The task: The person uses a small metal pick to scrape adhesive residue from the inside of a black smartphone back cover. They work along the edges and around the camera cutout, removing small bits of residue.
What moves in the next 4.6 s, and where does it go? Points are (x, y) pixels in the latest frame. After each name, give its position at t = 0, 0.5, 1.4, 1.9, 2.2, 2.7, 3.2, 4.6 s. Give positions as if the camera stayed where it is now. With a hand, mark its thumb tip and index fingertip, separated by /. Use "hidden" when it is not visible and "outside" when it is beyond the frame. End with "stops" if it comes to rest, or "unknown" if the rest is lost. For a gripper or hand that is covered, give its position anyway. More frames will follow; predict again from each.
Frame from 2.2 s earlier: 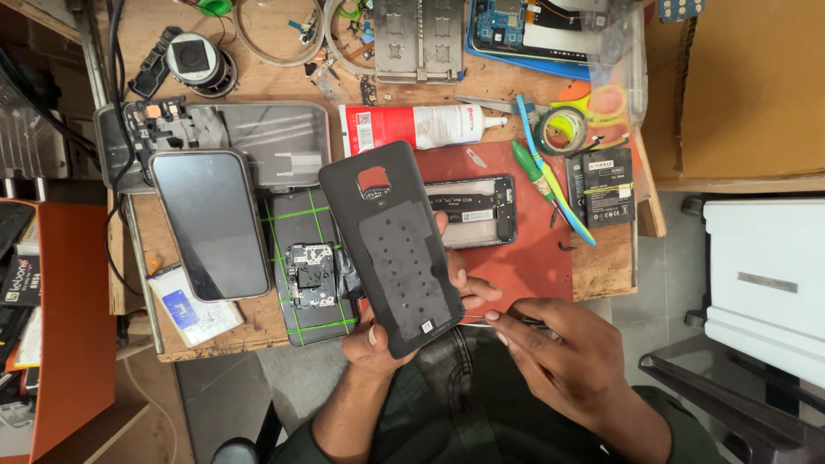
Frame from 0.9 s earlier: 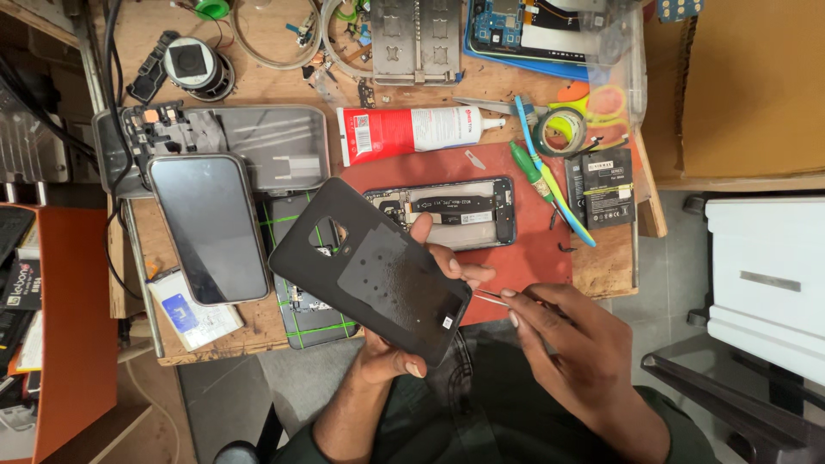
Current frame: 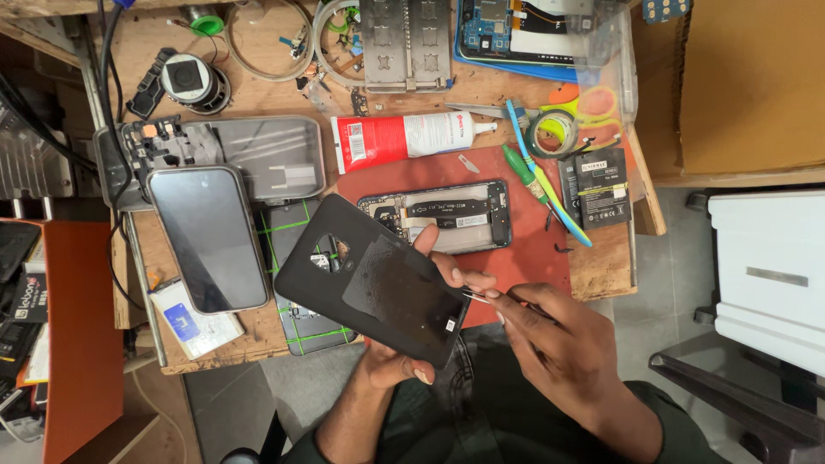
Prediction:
left hand: (425, 377)/(428, 229) (420, 377)/(428, 231) (421, 373)/(426, 232) (419, 371)/(427, 233) (421, 376)/(432, 235) (427, 385)/(434, 235) (426, 382)/(439, 235) (423, 380)/(445, 236)
right hand: (507, 314)/(497, 294) (512, 316)/(502, 290) (517, 315)/(507, 292) (514, 320)/(502, 300) (517, 313)/(501, 295) (517, 309)/(495, 284) (508, 304)/(510, 291) (520, 299)/(508, 287)

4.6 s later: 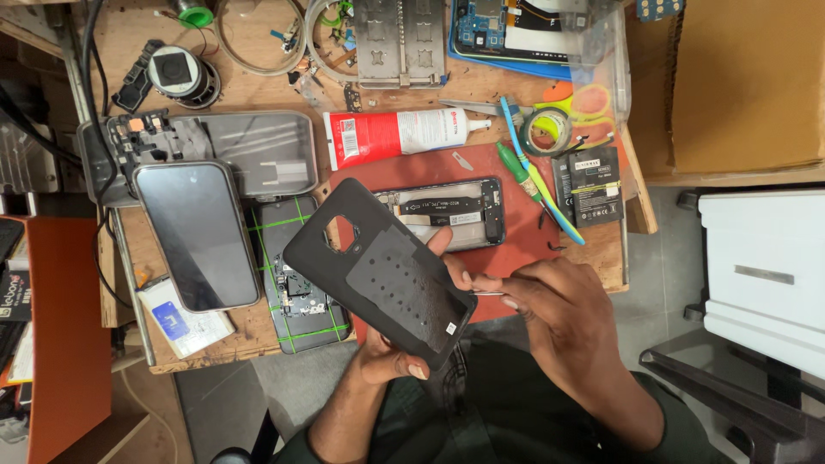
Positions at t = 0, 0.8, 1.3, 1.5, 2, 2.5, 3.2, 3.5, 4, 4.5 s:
small metal pick: (516, 296) (517, 305) (522, 306) (522, 306) (537, 296) (515, 307) stops
left hand: (420, 376)/(441, 234) (426, 381)/(444, 240) (428, 384)/(444, 238) (427, 382)/(446, 238) (438, 379)/(450, 237) (428, 373)/(441, 235) (438, 370)/(434, 302) (431, 379)/(434, 249) (434, 379)/(432, 328) (429, 377)/(426, 306)
right hand: (516, 296)/(504, 284) (497, 309)/(500, 291) (501, 308)/(510, 295) (502, 308)/(511, 295) (521, 296)/(529, 284) (500, 299)/(501, 290) (493, 306)/(496, 291) (504, 295)/(493, 284) (493, 306)/(497, 292) (494, 300)/(487, 286)

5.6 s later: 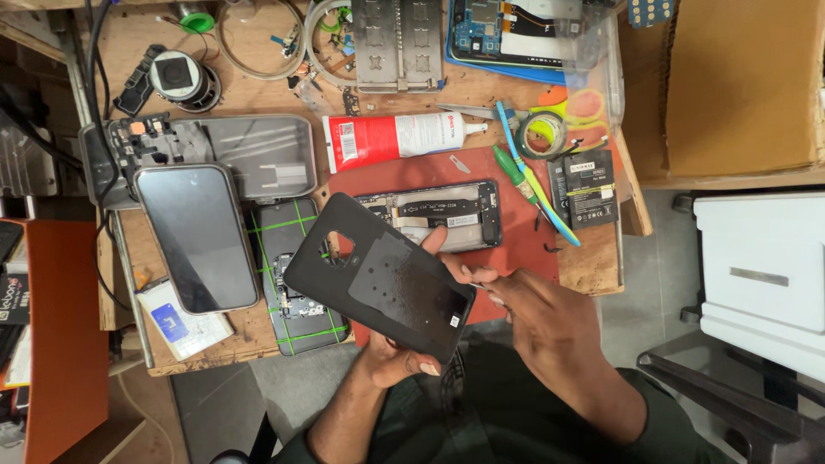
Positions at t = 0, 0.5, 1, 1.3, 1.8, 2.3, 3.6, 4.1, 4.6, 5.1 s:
left hand: (433, 372)/(430, 310) (447, 378)/(438, 255) (451, 383)/(441, 258) (441, 377)/(443, 298) (439, 376)/(436, 277) (441, 377)/(440, 324) (446, 374)/(445, 340) (424, 359)/(442, 321) (440, 381)/(444, 334) (447, 380)/(450, 294)
right hand: (507, 293)/(491, 283) (514, 294)/(487, 269) (497, 295)/(483, 275) (494, 296)/(482, 275) (502, 289)/(496, 280) (498, 295)/(487, 277) (490, 311)/(493, 287) (502, 300)/(489, 286) (498, 297)/(495, 284) (495, 296)/(485, 284)

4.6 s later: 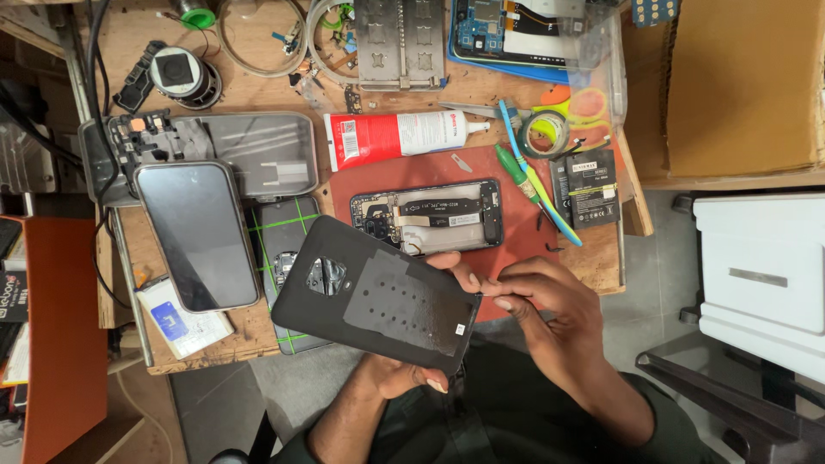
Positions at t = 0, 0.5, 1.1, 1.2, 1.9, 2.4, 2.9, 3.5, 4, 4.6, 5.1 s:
black smartphone back cover: (375, 294) (374, 294) (370, 296) (373, 307) (391, 369) (390, 367) (389, 367) (391, 366) (394, 362) (387, 346) (393, 337)
small metal pick: (518, 299) (517, 306) (515, 304) (515, 304) (511, 308) (515, 302) (517, 298) (519, 305) (524, 296) (524, 294) (535, 298)
left hand: (440, 381)/(444, 334) (447, 381)/(449, 294) (444, 381)/(445, 281) (450, 385)/(444, 271) (495, 383)/(448, 302) (498, 377)/(448, 304) (499, 383)/(449, 312) (496, 383)/(450, 312) (495, 383)/(454, 317) (483, 386)/(451, 313) (488, 388)/(460, 306)
right hand: (498, 297)/(494, 284) (494, 296)/(484, 285) (493, 303)/(499, 292) (490, 303)/(497, 292) (488, 302)/(487, 286) (498, 292)/(487, 286) (498, 294)/(493, 285) (494, 303)/(489, 282) (504, 289)/(494, 280) (506, 290)/(497, 279) (508, 304)/(512, 288)

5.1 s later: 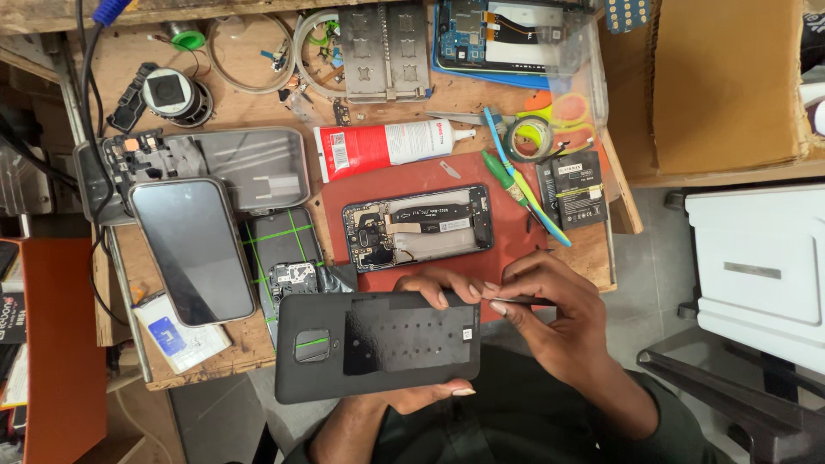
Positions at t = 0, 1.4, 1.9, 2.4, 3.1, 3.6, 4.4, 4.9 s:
black smartphone back cover: (378, 344) (380, 335) (379, 340) (379, 340) (438, 340) (455, 390) (435, 368) (419, 315)
small metal pick: (521, 300) (546, 294) (516, 305) (518, 307) (562, 334) (558, 387) (542, 370) (548, 299)
left hand: (473, 391)/(443, 311) (472, 390)/(448, 308) (475, 387)/(452, 302) (474, 388)/(449, 302) (520, 401)/(503, 313) (519, 448)/(507, 359) (498, 431)/(486, 347) (505, 376)/(488, 274)
right hand: (494, 307)/(498, 291) (522, 298)/(532, 286) (510, 302)/(493, 291) (499, 312)/(506, 298) (540, 333)/(541, 319) (538, 385)/(540, 368) (526, 373)/(529, 366) (530, 302)/(524, 293)

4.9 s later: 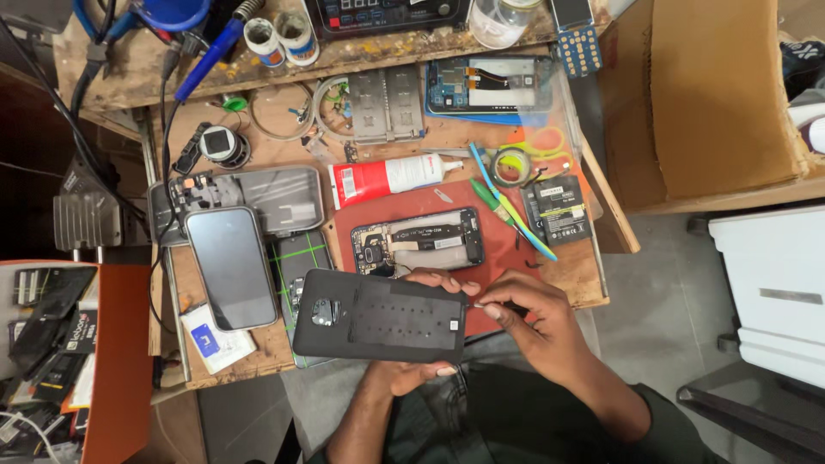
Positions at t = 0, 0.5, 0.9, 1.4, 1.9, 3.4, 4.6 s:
small metal pick: (505, 307) (518, 300) (493, 302) (491, 297) (493, 294) (489, 294) (485, 299)
right hand: (489, 310)/(484, 302) (498, 303)/(497, 292) (480, 296)/(479, 290) (477, 305)/(472, 287) (478, 289)/(473, 283) (473, 304)/(475, 289) (470, 306)/(469, 293)

